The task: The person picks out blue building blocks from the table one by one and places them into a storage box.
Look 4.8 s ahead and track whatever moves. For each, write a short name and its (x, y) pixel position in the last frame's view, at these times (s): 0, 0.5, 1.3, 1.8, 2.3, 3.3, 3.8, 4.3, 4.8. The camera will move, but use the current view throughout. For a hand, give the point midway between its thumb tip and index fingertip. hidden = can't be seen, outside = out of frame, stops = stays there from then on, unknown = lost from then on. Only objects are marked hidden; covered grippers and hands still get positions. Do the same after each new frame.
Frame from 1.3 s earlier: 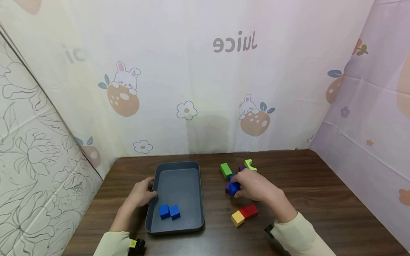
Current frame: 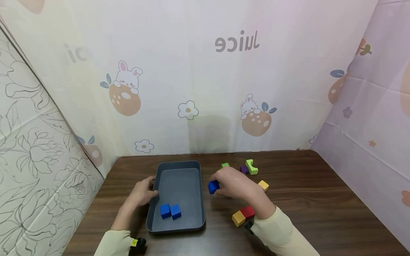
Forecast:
blue cube block: (214, 187) (206, 187) (192, 190) (188, 192) (187, 194) (184, 203) stops
right hand: (219, 192) (209, 192) (197, 196) (193, 198) (191, 201) (187, 208) (188, 210) stops

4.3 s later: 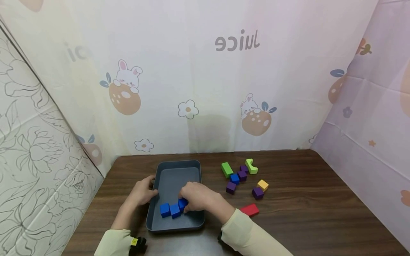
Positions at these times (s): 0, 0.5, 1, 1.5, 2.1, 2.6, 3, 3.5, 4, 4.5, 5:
right hand: (187, 210) (187, 212) (187, 212) (187, 212) (187, 213) (187, 213) (186, 212) (189, 210) (193, 203) (201, 200) (212, 195)

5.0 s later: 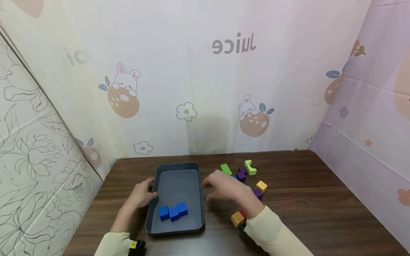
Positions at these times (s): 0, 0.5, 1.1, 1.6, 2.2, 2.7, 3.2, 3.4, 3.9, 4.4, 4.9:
right hand: (210, 196) (226, 186) (240, 179) (242, 179) (239, 180) (236, 180) (234, 182) (235, 183) (242, 182) (239, 183) (237, 184)

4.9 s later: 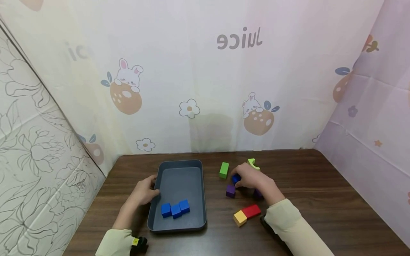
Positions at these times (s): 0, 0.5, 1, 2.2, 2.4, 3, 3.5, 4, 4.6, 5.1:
blue cube block: (236, 179) (237, 180) (237, 180) (238, 175) (237, 174) (230, 176) (220, 176) (207, 177) (191, 182) (187, 190)
right hand: (240, 183) (240, 184) (241, 184) (241, 178) (240, 178) (233, 179) (223, 179) (209, 180) (193, 186) (190, 194)

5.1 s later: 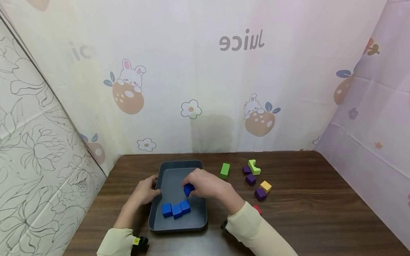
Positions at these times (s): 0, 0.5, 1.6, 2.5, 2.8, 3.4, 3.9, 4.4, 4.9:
blue cube block: (189, 190) (190, 194) (189, 198) stops
right hand: (191, 194) (193, 198) (194, 202) (194, 206) (194, 206) (194, 206) (193, 202) (194, 196) (195, 192)

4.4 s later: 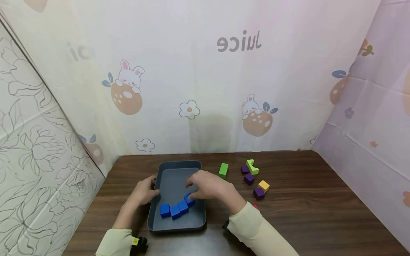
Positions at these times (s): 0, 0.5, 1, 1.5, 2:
right hand: (192, 195) (193, 191) (205, 190) (216, 185) (230, 182)

